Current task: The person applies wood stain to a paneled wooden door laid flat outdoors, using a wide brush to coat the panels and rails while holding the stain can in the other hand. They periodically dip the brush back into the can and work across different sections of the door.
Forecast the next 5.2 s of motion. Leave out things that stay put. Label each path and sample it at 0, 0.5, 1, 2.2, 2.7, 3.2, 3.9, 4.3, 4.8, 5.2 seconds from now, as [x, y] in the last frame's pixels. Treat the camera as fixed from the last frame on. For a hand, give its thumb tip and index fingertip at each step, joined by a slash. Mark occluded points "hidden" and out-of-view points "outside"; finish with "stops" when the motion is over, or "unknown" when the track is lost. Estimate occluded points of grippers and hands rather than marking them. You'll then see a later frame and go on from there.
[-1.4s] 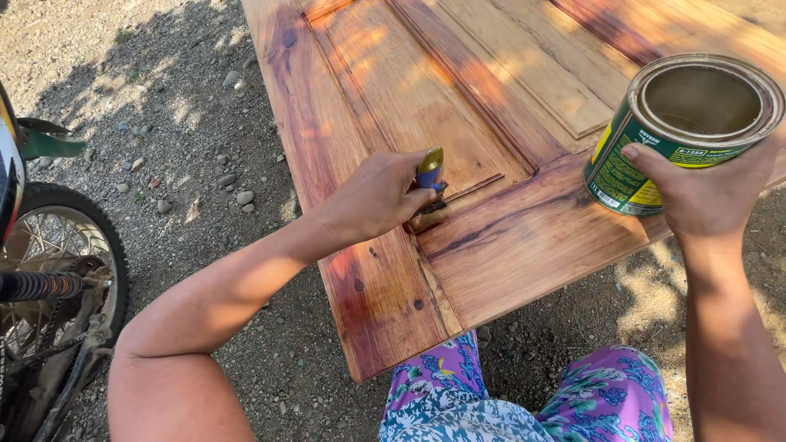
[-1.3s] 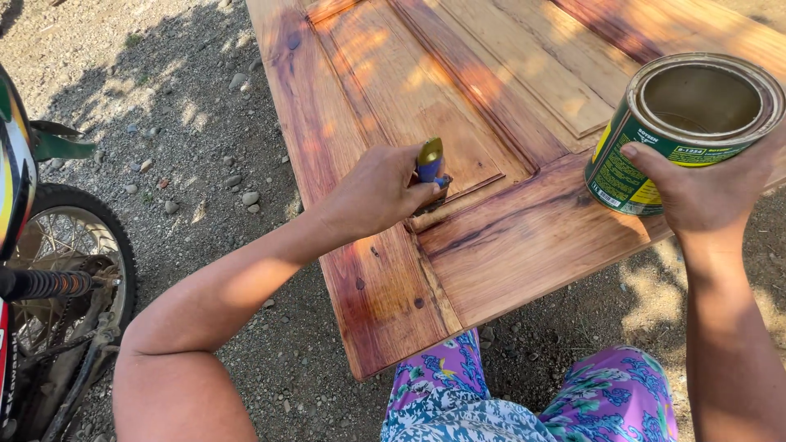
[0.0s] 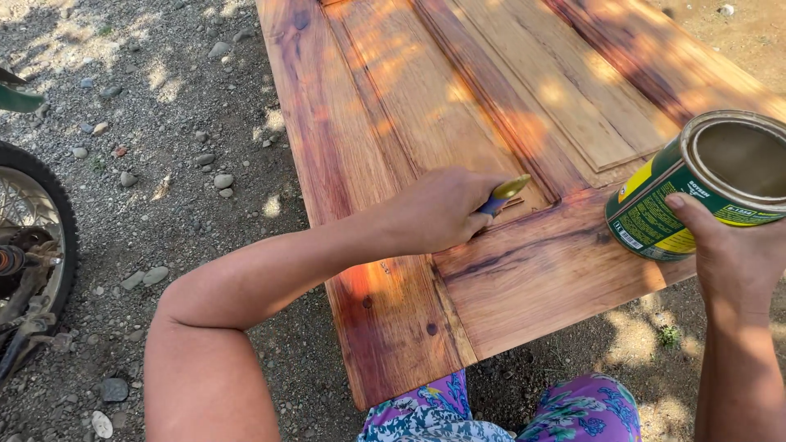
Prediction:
paintbrush with blue and yellow handle: [495, 203] [524, 166] [473, 170] [425, 136] [456, 188] [449, 205] [503, 204] [486, 172] [473, 118] [510, 181]
open green and yellow stain can: [700, 187] [696, 183] [686, 183] [709, 186] [709, 186] [708, 191] [709, 184] [729, 199] [736, 200] [739, 191]
left hand: [498, 215]/[488, 204] [538, 163]/[526, 150] [482, 173]/[479, 150] [428, 148]/[435, 138] [460, 190]/[467, 179] [451, 213]/[452, 201] [497, 218]/[504, 197] [496, 156]/[482, 143] [476, 102]/[465, 118] [503, 162]/[485, 162]
right hand: [670, 192]/[717, 164] [684, 193]/[708, 169] [686, 199]/[685, 189] [692, 192]/[723, 163] [687, 193]/[719, 165] [688, 198]/[714, 170] [689, 191]/[717, 161] [679, 206]/[748, 178] [687, 209]/[785, 167] [684, 200]/outside

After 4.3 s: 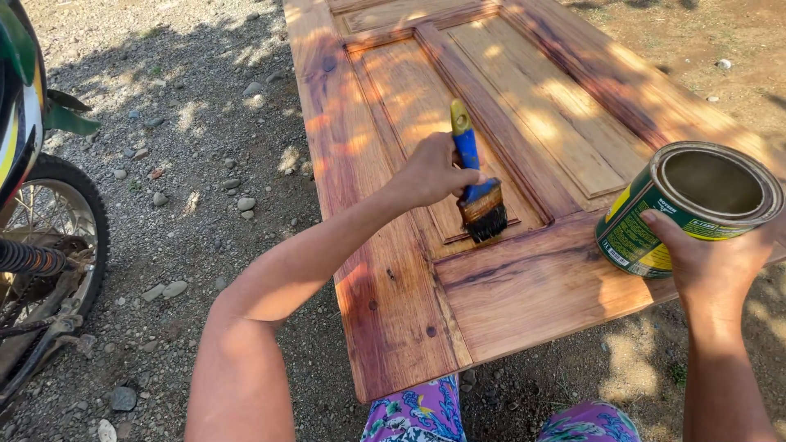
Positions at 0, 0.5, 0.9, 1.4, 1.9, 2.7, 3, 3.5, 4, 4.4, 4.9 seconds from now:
paintbrush with blue and yellow handle: [474, 184] [465, 137] [497, 194] [435, 107] [459, 141] [431, 75] [472, 142] [422, 73] [492, 142] [423, 36] [438, 173]
open green and yellow stain can: [685, 209] [692, 209] [694, 202] [692, 203] [689, 201] [700, 203] [693, 202] [703, 202] [700, 201] [710, 198] [702, 199]
left hand: [483, 170]/[471, 159] [467, 124]/[457, 138] [490, 177]/[474, 176] [445, 100]/[432, 105] [453, 122]/[440, 120] [438, 80]/[434, 59] [481, 141]/[478, 113] [431, 69]/[418, 50] [498, 138]/[489, 131] [417, 61]/[419, 34] [440, 183]/[437, 168]
right hand: [644, 215]/[699, 189] [651, 218]/[731, 180] [648, 210]/[745, 178] [647, 213]/[741, 180] [646, 213]/[736, 176] [657, 214]/[746, 177] [654, 212]/[717, 179] [667, 212]/[719, 183] [662, 209]/[707, 180] [674, 206]/[720, 179] [664, 208]/[712, 178]

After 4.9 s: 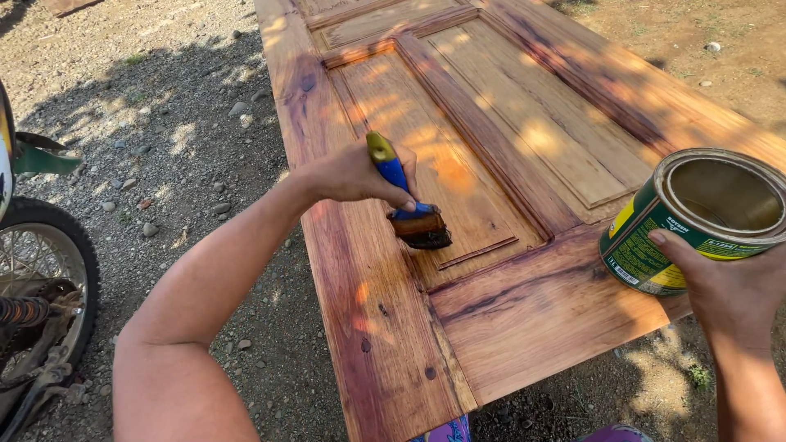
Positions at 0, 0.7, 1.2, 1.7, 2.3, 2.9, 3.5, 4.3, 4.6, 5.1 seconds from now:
paintbrush with blue and yellow handle: [408, 204] [444, 108] [557, 172] [435, 40] [201, 262] [78, 75] [101, 49] [327, 384] [563, 299] outside
open green and yellow stain can: [693, 222] [692, 219] [693, 221] [709, 220] [684, 223] [694, 224] [710, 206] [775, 201] [767, 209] outside
left hand: [410, 214]/[407, 198] [455, 113]/[451, 99] [572, 172]/[572, 154] [450, 35]/[437, 26] [173, 276]/[171, 277] [52, 94]/[72, 90] [50, 70]/[48, 47] [300, 423]/[296, 398] [549, 309]/[514, 296] outside
right hand: [652, 232]/[701, 199] [643, 233]/[740, 190] [637, 233]/[754, 191] [654, 235]/[762, 191] [645, 232]/[705, 198] [690, 235]/[690, 232] [673, 236]/outside [759, 233]/outside [737, 250]/outside outside

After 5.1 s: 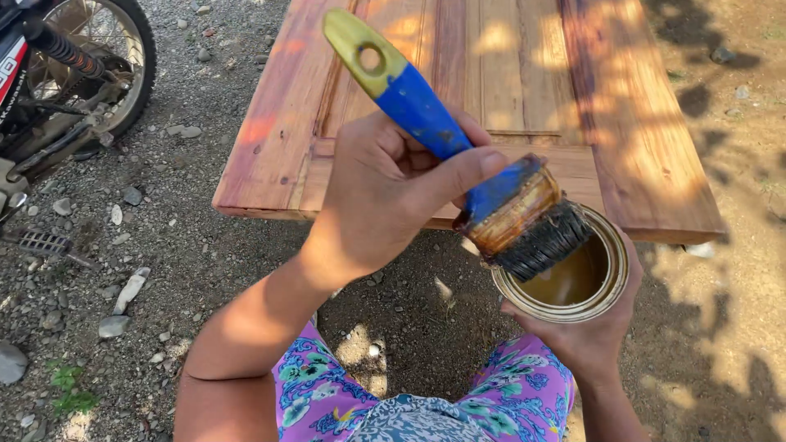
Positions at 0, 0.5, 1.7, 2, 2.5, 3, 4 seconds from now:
paintbrush with blue and yellow handle: [481, 182] [613, 320] [504, 294] [497, 284] [471, 211] [404, 152] [545, 113]
open green and yellow stain can: [561, 268] [582, 316] [546, 319] [546, 317] [556, 302] [549, 298] [546, 304]
left hand: [484, 152]/[483, 142] [626, 340]/[625, 313] [513, 281]/[507, 279] [500, 270]/[495, 273] [466, 188]/[467, 193] [403, 130]/[396, 142] [548, 104]/[538, 102]
right hand: [505, 310]/[615, 231] [529, 335]/[636, 302] [498, 351]/[591, 306] [501, 347]/[589, 301] [511, 331]/[597, 286] [510, 323]/[592, 284] [513, 324]/[583, 285]

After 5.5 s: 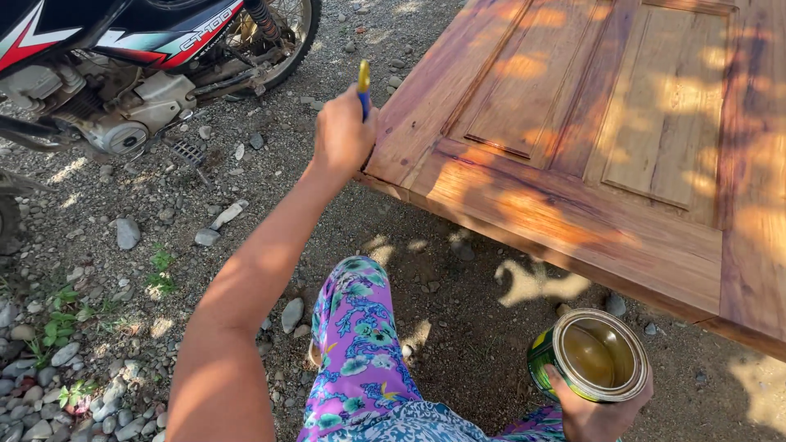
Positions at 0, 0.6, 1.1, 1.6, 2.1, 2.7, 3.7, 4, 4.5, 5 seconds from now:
paintbrush with blue and yellow handle: [365, 104] [508, 191] [368, 111] [485, 179] [581, 203] [652, 240] [645, 200] [595, 163] [550, 191] [658, 389]
open green and yellow stain can: [589, 359] [592, 359] [601, 363] [600, 373] [615, 388] [617, 392] [616, 390] [620, 389] [618, 382] [624, 392]
left hand: [371, 109]/[364, 106] [519, 173]/[511, 186] [374, 115]/[367, 108] [477, 177]/[477, 173] [594, 187]/[580, 188] [642, 243]/[641, 232] [624, 214]/[635, 198] [608, 147]/[591, 147] [562, 174]/[553, 172] [677, 403]/[668, 382]
right hand: [549, 369]/[634, 351] [554, 370]/[641, 356] [562, 370]/[649, 366] [557, 382]/[648, 369] [570, 400]/[670, 391] [571, 396]/[669, 399] [570, 397]/[667, 396] [574, 394]/[666, 393] [563, 394]/[671, 390] [555, 397]/[671, 393]

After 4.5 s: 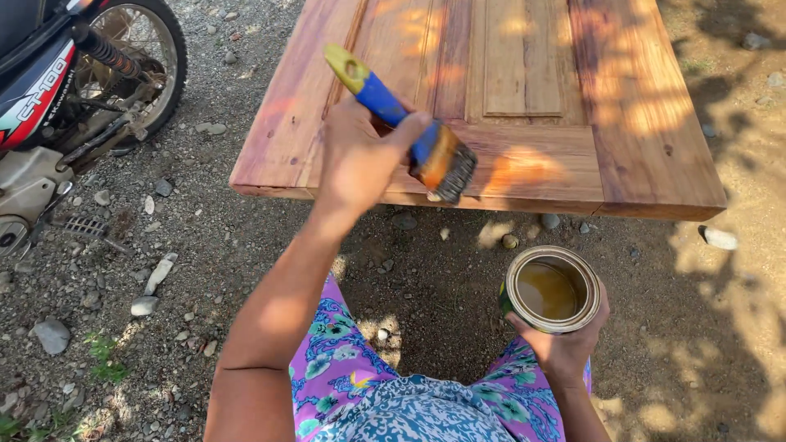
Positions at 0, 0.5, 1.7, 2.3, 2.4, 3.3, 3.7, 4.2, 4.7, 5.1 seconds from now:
paintbrush with blue and yellow handle: [418, 138] [569, 286] [564, 275] [546, 254] [540, 250] [494, 146] [578, 133] [563, 102] [580, 79] [516, 79]
open green and yellow stain can: [550, 291] [556, 298] [563, 298] [572, 293] [575, 290] [583, 284] [586, 289] [592, 296] stops
left hand: [421, 117]/[414, 117] [586, 293]/[576, 277] [584, 285]/[572, 270] [552, 237]/[543, 238] [544, 231]/[538, 234] [498, 129]/[491, 135] [587, 115]/[572, 124] [570, 78]/[558, 85] [592, 59]/[576, 68] [526, 58]/[511, 63]
right hand: [510, 319]/[593, 280] [503, 325]/[592, 284] [513, 321]/[603, 284] [530, 324]/[605, 276] [529, 316]/[614, 273] [538, 301]/[633, 273] [545, 306]/[631, 279] [551, 311]/[636, 287] [557, 314]/[639, 291] [556, 314]/[640, 295]

